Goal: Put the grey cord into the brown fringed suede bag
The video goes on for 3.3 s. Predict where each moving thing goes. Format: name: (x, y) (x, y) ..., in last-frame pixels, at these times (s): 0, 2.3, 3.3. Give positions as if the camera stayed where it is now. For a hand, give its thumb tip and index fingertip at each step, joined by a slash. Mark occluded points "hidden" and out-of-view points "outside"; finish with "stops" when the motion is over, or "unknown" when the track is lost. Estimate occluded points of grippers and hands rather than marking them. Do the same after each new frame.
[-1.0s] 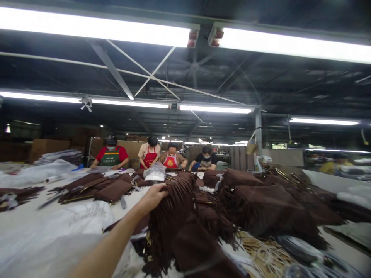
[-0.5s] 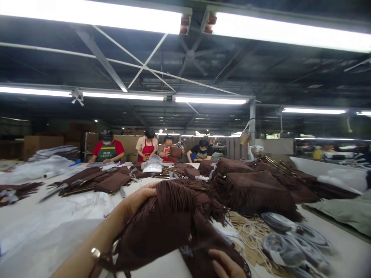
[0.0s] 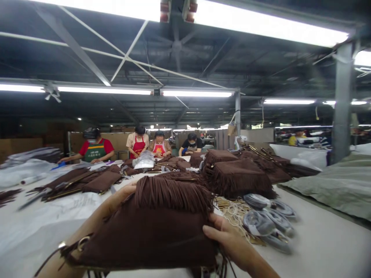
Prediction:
brown fringed suede bag: (152, 228) (176, 236) (176, 236)
left hand: (146, 191)/(149, 193) outside outside

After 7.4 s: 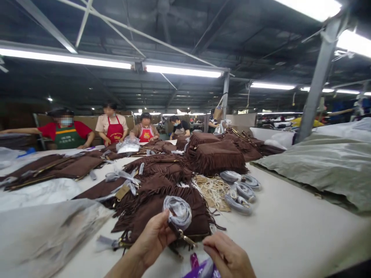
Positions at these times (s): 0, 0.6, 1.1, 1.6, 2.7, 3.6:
coiled grey cord with metal clasps: (177, 212) (182, 222) (185, 231) (183, 224) (215, 246) (207, 247)
left hand: (171, 209)/(177, 212) (175, 216)/(180, 225) (182, 225)/(186, 241) (179, 250)/(184, 250) (172, 234)/(173, 242) (155, 200)/(151, 207)
right hand: (204, 246)/(203, 253) (186, 244)/(183, 249) (184, 257)/(174, 260) (184, 251)/(181, 251) (212, 202)/(214, 199) unknown

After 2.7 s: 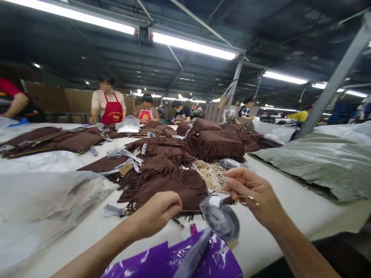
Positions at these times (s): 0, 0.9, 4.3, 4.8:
coiled grey cord with metal clasps: (220, 219) (209, 210) stops
left hand: (179, 206)/(180, 213) (160, 177)/(155, 183) (191, 188)/(194, 187) unknown

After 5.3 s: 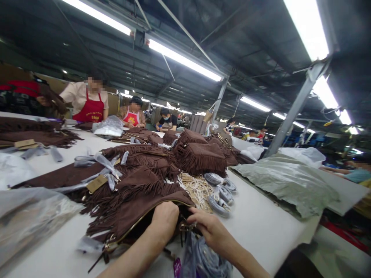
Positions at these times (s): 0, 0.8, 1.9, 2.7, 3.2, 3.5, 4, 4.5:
brown fringed suede bag: (144, 212) (144, 212) (146, 214) (147, 215) (150, 213) (153, 210) (150, 215) (148, 218)
left hand: (176, 214)/(181, 215) (188, 220)/(191, 221) (192, 219)/(193, 224) (193, 218)/(192, 224) (181, 228)/(189, 219) (148, 217)/(152, 223) (156, 220)/(158, 228) (147, 232)/(154, 234)
right hand: (199, 225)/(187, 226) (206, 216)/(206, 221) (201, 214)/(204, 214) (198, 216)/(203, 218) (210, 270)/(206, 249) outside/(212, 261) (162, 226)/(155, 212) (159, 234)/(154, 230)

